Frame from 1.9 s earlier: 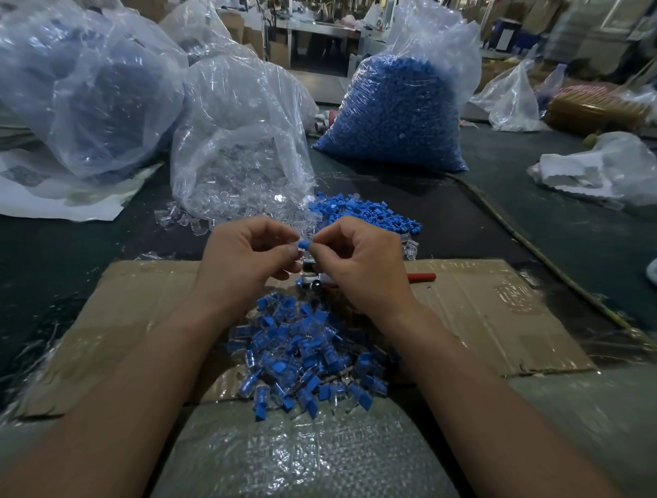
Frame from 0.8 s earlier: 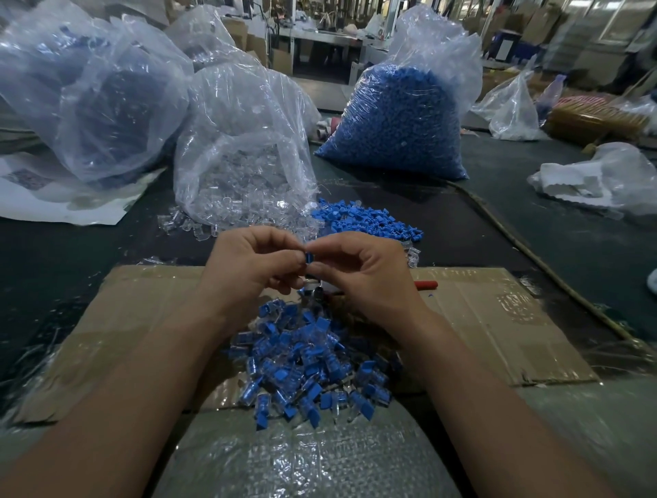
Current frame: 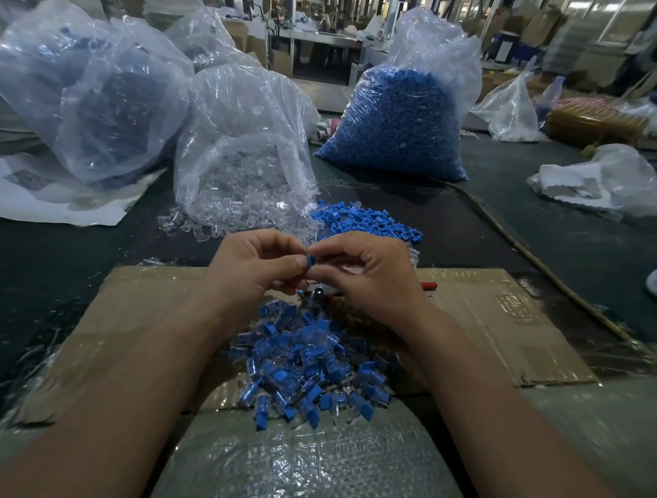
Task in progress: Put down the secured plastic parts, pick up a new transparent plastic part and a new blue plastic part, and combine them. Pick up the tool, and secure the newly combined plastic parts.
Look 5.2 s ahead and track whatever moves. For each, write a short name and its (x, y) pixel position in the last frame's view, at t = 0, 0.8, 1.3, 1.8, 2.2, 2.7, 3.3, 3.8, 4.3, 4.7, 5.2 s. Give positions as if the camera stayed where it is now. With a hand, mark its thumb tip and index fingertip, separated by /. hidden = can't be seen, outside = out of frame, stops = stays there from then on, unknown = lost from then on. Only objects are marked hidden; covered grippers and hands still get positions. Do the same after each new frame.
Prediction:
pliers with taped handle: (324, 294) (350, 291) (352, 251) (338, 251) (336, 253) (328, 255) (326, 257) (336, 259) (347, 280) (345, 289) (347, 297)
blue and clear plastic part: (310, 261) (290, 245) (289, 240) (287, 236) (288, 237) (285, 238) (283, 239) (275, 230) hidden hidden hidden
left hand: (308, 266)/(306, 259) (283, 249)/(287, 242) (282, 245)/(286, 238) (282, 238)/(286, 232) (283, 240)/(286, 234) (281, 239)/(286, 234) (278, 240)/(283, 236) (270, 232)/(272, 226) (304, 275)/(301, 281) (252, 251)/(257, 228) (256, 249)/(263, 238)
right hand: (307, 269)/(305, 243) (370, 305)/(357, 290) (363, 264)/(365, 251) (335, 267)/(345, 251) (332, 271)/(342, 255) (328, 275)/(336, 268) (330, 278)/(332, 270) (346, 278)/(338, 264) (346, 302)/(353, 275) (342, 321)/(352, 276) (340, 285)/(350, 275)

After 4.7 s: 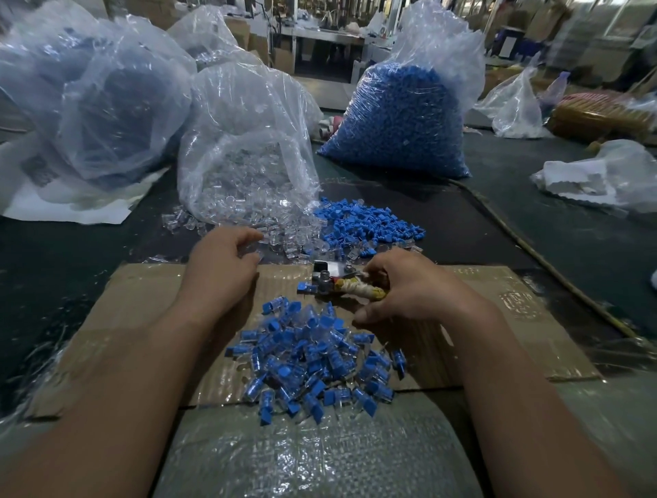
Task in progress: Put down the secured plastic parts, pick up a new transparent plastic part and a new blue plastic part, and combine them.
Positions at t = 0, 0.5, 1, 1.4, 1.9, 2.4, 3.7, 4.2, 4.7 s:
pliers with taped handle: (349, 284) (329, 288) stops
small transparent plastic part: hidden hidden (281, 236) (289, 239) (292, 247) (294, 249) (310, 260) (312, 262) (306, 258)
left hand: (256, 247)/(261, 225) (259, 246)/(267, 234) (278, 236)/(286, 219) (287, 241)/(287, 237) (288, 252)/(291, 239) (292, 253)/(294, 241) (309, 261)/(312, 254) (312, 261)/(311, 257) (302, 262)/(306, 255)
right hand: (346, 316)/(355, 272) (344, 280)/(354, 271) (370, 249)/(363, 237) (368, 251)/(364, 249) (381, 245)/(373, 237) (369, 248)/(373, 251) (304, 272)/(306, 255) (313, 254)/(302, 246) (305, 265)/(300, 238)

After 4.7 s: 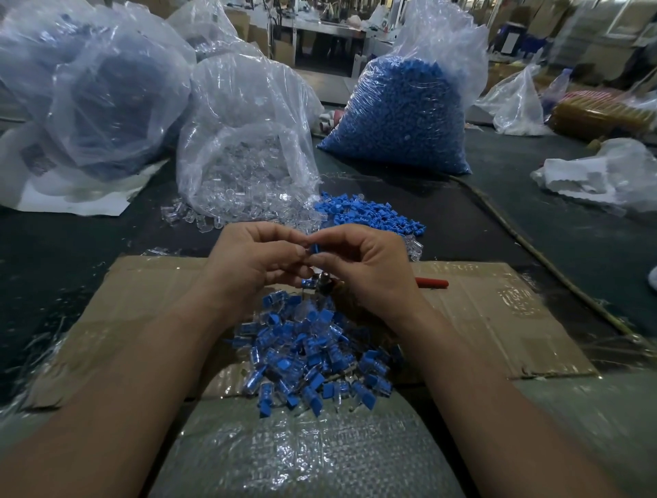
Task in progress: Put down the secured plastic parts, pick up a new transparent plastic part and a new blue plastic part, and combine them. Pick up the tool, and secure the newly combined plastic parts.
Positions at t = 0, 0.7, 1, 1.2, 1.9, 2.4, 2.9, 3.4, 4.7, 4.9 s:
pliers with taped handle: (331, 282) (331, 282) (331, 282) (331, 282) (354, 282) (356, 253) (345, 240) (338, 244) (351, 277) (348, 281)
small blue plastic part: (314, 249) (318, 251) (318, 252) (317, 249) (304, 237) (300, 236) (298, 225) (294, 225) hidden hidden
small transparent plastic part: (309, 252) (315, 253) (314, 254) (314, 253) (305, 245) (303, 243) (301, 233) (297, 231) hidden hidden
left hand: (304, 256)/(309, 249) (315, 259)/(314, 249) (312, 258)/(312, 249) (312, 256)/(312, 249) (299, 245)/(297, 239) (293, 242)/(296, 237) (292, 231)/(294, 225) (289, 231)/(293, 227) (282, 231)/(283, 234) (252, 232)/(263, 215)
right hand: (307, 259)/(303, 232) (316, 258)/(310, 232) (316, 256)/(310, 232) (311, 261)/(309, 228) (369, 305)/(361, 274) (373, 268)/(368, 257) (340, 258)/(350, 249) (336, 264)/(342, 259) (345, 308)/(349, 261) (345, 308)/(350, 261)

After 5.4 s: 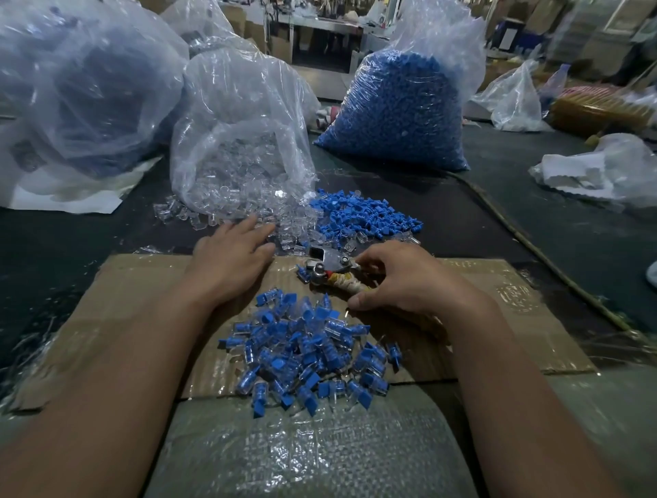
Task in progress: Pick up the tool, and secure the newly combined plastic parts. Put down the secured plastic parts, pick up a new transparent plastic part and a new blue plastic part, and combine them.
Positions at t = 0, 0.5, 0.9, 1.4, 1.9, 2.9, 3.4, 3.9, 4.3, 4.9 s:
pliers with taped handle: (345, 279) (346, 279) (323, 274) stops
small blue plastic part: hidden hidden hidden hidden hidden (360, 241) (313, 230) (305, 240) (304, 244) (310, 243)
small transparent plastic part: hidden hidden (277, 223) (289, 232) (289, 239) (296, 241) (297, 241) (299, 241) (301, 246) (306, 247)
left hand: (271, 239)/(271, 215) (265, 234)/(264, 219) (274, 228)/(281, 197) (285, 237)/(293, 227) (287, 247)/(290, 233) (291, 251)/(294, 239) (293, 247)/(292, 239) (298, 245)/(297, 238) (303, 253)/(300, 241) (306, 258)/(304, 242)
right hand: (340, 300)/(345, 258) (339, 297)/(347, 261) (373, 235)/(369, 235) (386, 236)/(360, 224) (361, 249)/(352, 245) (356, 234)/(353, 233) (310, 235)/(299, 218) (303, 245)/(294, 230) (305, 251)/(294, 229) (311, 237)/(299, 231)

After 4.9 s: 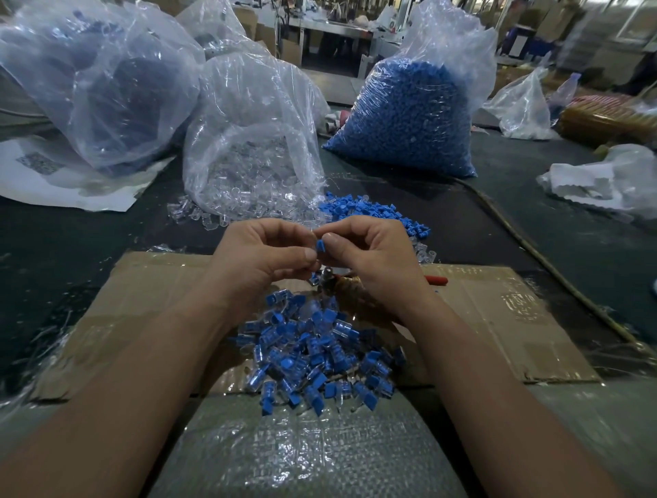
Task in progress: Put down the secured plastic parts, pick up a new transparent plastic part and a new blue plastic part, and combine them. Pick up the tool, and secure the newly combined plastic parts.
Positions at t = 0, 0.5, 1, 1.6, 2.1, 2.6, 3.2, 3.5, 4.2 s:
pliers with taped handle: (337, 278) (337, 278) (337, 278) (356, 283) (353, 270) (353, 236) (342, 244) (340, 247) (350, 275)
small blue plastic part: (320, 246) (317, 246) (317, 248) (304, 234) (301, 235) (297, 227) (299, 228) (296, 229) hidden
small transparent plastic part: (316, 249) (314, 248) (314, 250) (304, 242) (303, 243) (299, 234) (302, 235) (299, 235) hidden
left hand: (316, 260)/(315, 245) (315, 252)/(312, 245) (314, 258)/(312, 248) (299, 243)/(296, 235) (296, 243)/(295, 236) (291, 232)/(295, 229) (294, 233)/(296, 228) (292, 233)/(296, 228) (302, 275)/(300, 279)
right hand: (322, 240)/(311, 234) (316, 243)/(305, 232) (315, 258)/(310, 225) (375, 314)/(368, 266) (359, 287)/(371, 279) (348, 258)/(361, 248) (346, 271)/(350, 257) (348, 270)/(353, 267) (339, 302)/(352, 269)

